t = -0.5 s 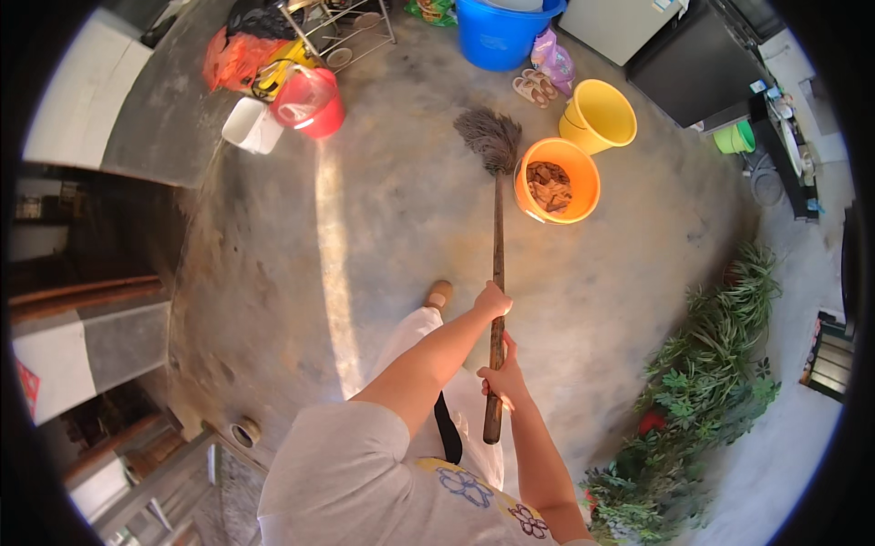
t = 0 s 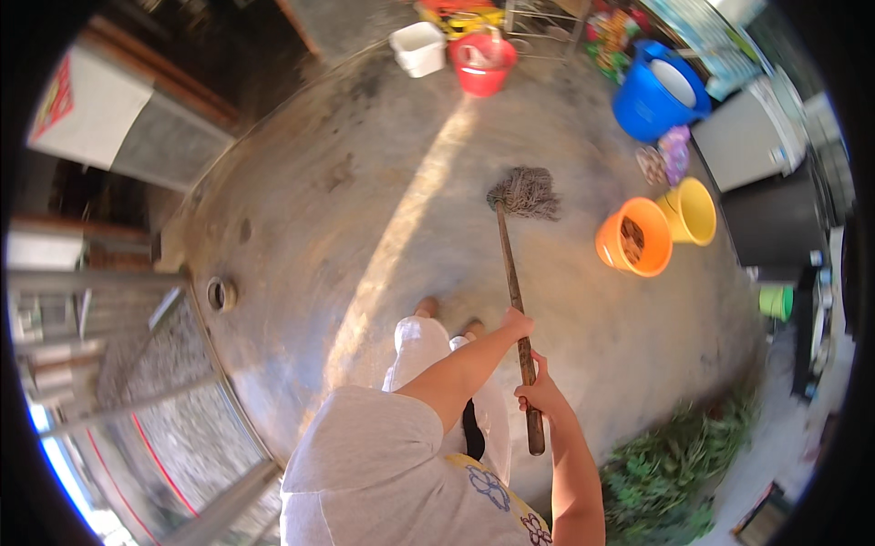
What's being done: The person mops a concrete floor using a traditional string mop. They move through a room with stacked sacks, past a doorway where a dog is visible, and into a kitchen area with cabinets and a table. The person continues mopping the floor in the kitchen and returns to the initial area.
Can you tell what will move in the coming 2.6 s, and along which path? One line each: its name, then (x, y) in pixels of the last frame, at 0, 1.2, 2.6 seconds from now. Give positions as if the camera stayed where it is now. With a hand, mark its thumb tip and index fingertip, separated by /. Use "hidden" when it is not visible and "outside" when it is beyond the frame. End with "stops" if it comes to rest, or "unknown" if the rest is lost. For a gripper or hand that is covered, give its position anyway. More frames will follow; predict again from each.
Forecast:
string mop with wooden handle: (514, 287) (282, 448) (419, 279)
left hand: (527, 320)/(510, 313) (309, 431)/(315, 433) (465, 297)/(454, 300)
right hand: (519, 393)/(534, 354) (312, 463)/(295, 451) (475, 371)/(472, 330)

